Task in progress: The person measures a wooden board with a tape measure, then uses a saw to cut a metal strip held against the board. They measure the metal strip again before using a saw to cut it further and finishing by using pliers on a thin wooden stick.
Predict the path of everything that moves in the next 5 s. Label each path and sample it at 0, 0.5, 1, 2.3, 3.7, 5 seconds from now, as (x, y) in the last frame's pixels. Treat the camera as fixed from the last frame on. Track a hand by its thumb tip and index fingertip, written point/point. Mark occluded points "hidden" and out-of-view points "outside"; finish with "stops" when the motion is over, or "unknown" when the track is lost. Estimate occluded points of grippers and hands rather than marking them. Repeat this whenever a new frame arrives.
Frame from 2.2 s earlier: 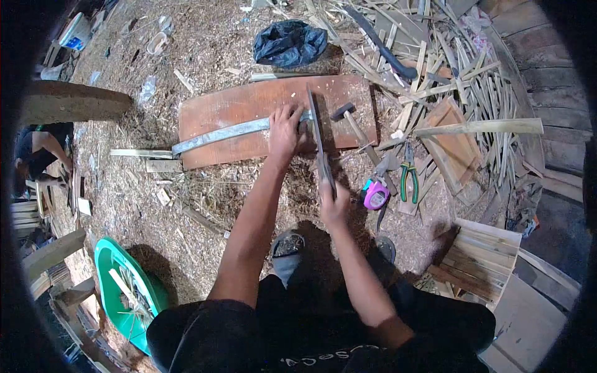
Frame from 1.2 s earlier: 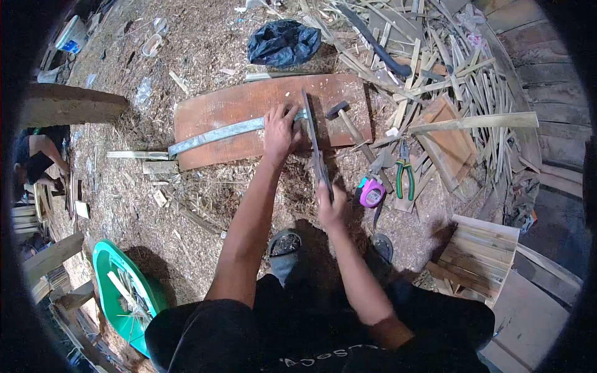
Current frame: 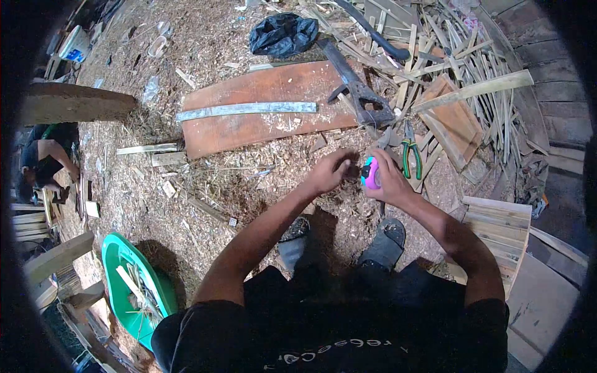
pink and teal tape measure: (371, 173) (336, 151) (334, 124) (332, 126) (345, 120) (345, 122)
left hand: (349, 164)/(353, 151) (306, 126)/(307, 132) (172, 114)/(177, 125) (181, 110)/(174, 109) (282, 119)/(289, 106) (282, 120)/(287, 105)
right hand: (367, 188)/(372, 149) (344, 172)/(330, 135) (324, 131)/(318, 118) (321, 130)/(319, 121) (332, 123)/(330, 120) (337, 130)/(331, 113)

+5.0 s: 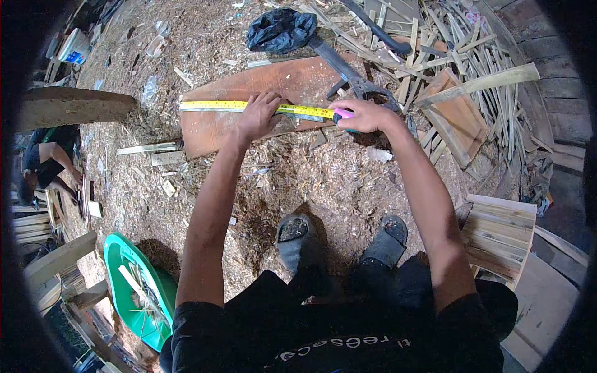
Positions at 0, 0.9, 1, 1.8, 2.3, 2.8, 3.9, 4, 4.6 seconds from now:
long thin silvery-grey strip: (243, 110) (243, 110) (243, 110) (253, 107) (249, 109) (254, 103) (356, 179) (354, 180) (357, 174)
pink and teal tape measure: (345, 118) (343, 119) (343, 119) (354, 169) (369, 170) stops
green-handled pliers: (415, 144) (415, 144) (415, 144) (415, 144) (415, 144) (415, 144) (414, 146) (415, 145) (422, 115)
left hand: (280, 117)/(285, 102) (282, 117)/(285, 103) (282, 117)/(285, 103) (304, 123)/(308, 105) (307, 114)/(310, 100) (307, 106)/(312, 89) (400, 138)/(390, 118) (401, 143)/(388, 127) (407, 121)/(402, 117)
right hand: (337, 127)/(330, 109) (337, 132)/(331, 109) (337, 133)/(331, 109) (354, 184)/(347, 141) (357, 109)/(367, 104) (353, 97)/(362, 91) (414, 148)/(419, 151) (418, 145)/(420, 148) (419, 123)/(416, 121)

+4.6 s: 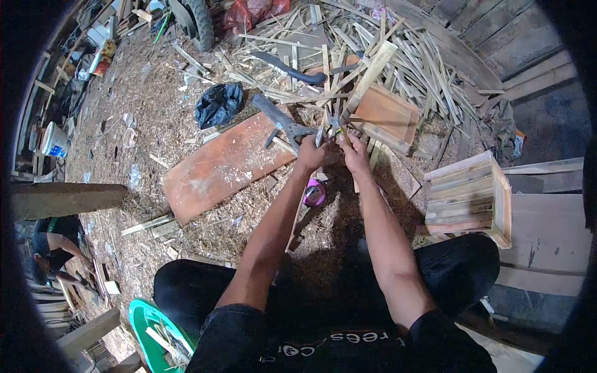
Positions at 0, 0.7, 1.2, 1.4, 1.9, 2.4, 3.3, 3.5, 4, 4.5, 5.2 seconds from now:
long thin silvery-grey strip: (302, 198) (295, 188) (282, 184) (282, 184) (262, 191) (233, 224) (202, 261) (201, 270) (226, 229) (266, 172) (245, 153)
green-handled pliers: (339, 131) (313, 128) (299, 124) (296, 121) (261, 135) (194, 174) (151, 256) (146, 257) (150, 254) stops
hammer with wooden handle: (284, 145) (284, 145) (284, 145) (284, 145) (284, 145) (284, 145) (284, 145) (284, 145) hidden hidden (284, 131)
left hand: (329, 142)/(326, 140) (308, 135)/(310, 138) (295, 138)/(299, 139) (291, 128)/(296, 133) (255, 136)/(260, 138) (195, 180)/(200, 181) (153, 264)/(160, 262) (149, 275)/(157, 269) (172, 168)/(182, 173) (279, 128)/(280, 132) (258, 92)/(262, 104)
right hand: (340, 138)/(341, 137) (319, 139)/(316, 140) (311, 130)/(306, 135) (309, 122)/(307, 131) (266, 148)/(263, 130) (205, 177)/(204, 175) (154, 250)/(156, 251) (153, 250)/(155, 250) (192, 160)/(194, 163) (302, 152)/(303, 147) (295, 137)/(295, 129)

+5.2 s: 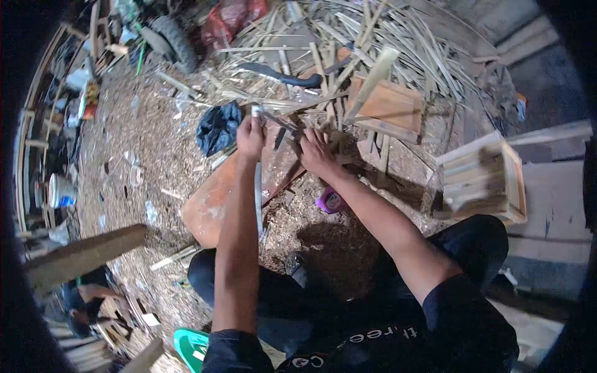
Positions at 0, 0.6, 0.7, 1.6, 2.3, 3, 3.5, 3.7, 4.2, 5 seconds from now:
hand saw with dark handle: (287, 128) (287, 128) (287, 128) (288, 138) (315, 130) (305, 117) (305, 130) (305, 134) (301, 132) (296, 135)
long thin silvery-grey strip: (258, 177) (379, 156) (364, 159) (218, 221) (238, 182) (243, 169) (249, 167) (245, 176) (214, 231) (189, 334)
hammer with wooden handle: (291, 145) (405, 169) (409, 172) (410, 182) (410, 182) (410, 182) (410, 182) (410, 182) hidden hidden
left hand: (257, 114)/(264, 125) (377, 156)/(376, 149) (361, 161)/(365, 152) (282, 174)/(276, 164) (279, 155)/(275, 146) (294, 137)/(283, 131) (287, 150)/(283, 145) (280, 160)/(275, 155) (249, 190)/(240, 187) (194, 339)/(197, 340)
right hand: (304, 150)/(303, 142) (404, 181)/(411, 172) (404, 177)/(412, 167) (303, 172)/(305, 159) (318, 141)/(325, 135) (323, 130)/(322, 139) (314, 155)/(319, 154) (309, 161)/(316, 155) (295, 177)/(301, 164) (209, 308)/(213, 299)

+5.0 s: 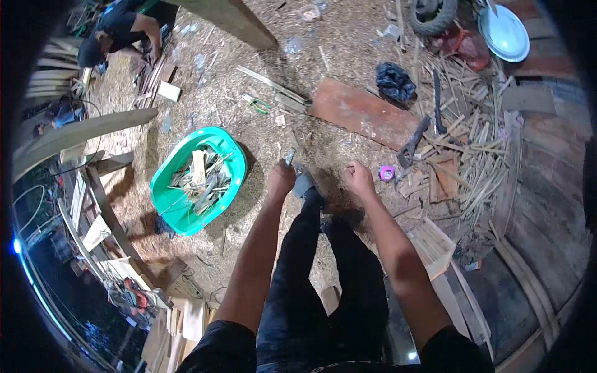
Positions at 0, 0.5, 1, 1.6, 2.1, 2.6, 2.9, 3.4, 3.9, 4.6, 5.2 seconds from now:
long thin silvery-grey strip: (289, 159) (272, 151) (276, 143) (268, 271) (194, 335) (162, 346) (129, 325) (116, 263) (112, 262) (93, 276) (228, 346)
green-handled pliers: (256, 104) (256, 104) (257, 107) (218, 222) (168, 319) (129, 320) (103, 305) (95, 244) (99, 232) stops
left hand: (292, 166)/(287, 166) (264, 116)/(262, 118) (259, 113)/(264, 115) (232, 242)/(241, 239) (188, 333)/(188, 328) (138, 330)/(141, 328) (111, 313)/(112, 310) (100, 251)/(102, 249) (98, 247)/(100, 244) (91, 276)/(94, 273) (239, 358)/(233, 341)
right hand: (346, 169)/(349, 167) (284, 112)/(286, 110) (267, 113)/(269, 110) (236, 227)/(235, 222) (172, 324)/(175, 317) (127, 319)/(134, 319) (101, 306)/(105, 308) (95, 244)/(97, 242) (98, 238)/(95, 231) (96, 274)/(94, 267) (298, 360)/(301, 356)

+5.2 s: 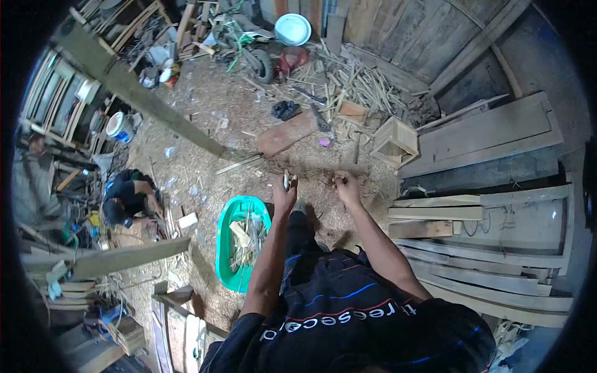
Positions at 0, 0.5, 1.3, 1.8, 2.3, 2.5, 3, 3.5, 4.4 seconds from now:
long thin silvery-grey strip: (286, 182) (284, 136) (290, 127) (298, 130) (293, 131) (306, 126) (295, 130) (292, 130) (287, 122)
hammer with wooden handle: (356, 147) (356, 147) (356, 147) (356, 147) (346, 132) (331, 128) (336, 132) stops
left hand: (295, 179)/(287, 180) (307, 120)/(304, 114) (308, 128)/(307, 121) (314, 128)/(314, 123) (308, 131)/(308, 124) (304, 131)/(304, 125) (312, 126)/(311, 122) (309, 124)/(307, 120) (305, 113)/(301, 112)
right hand: (336, 176)/(335, 173) (336, 133)/(337, 134) (319, 128)/(321, 123) (344, 131)/(347, 127) (340, 124)/(341, 122) (327, 125)/(327, 122) (320, 129)/(321, 123) (321, 121)/(324, 120) (315, 119)/(318, 123)

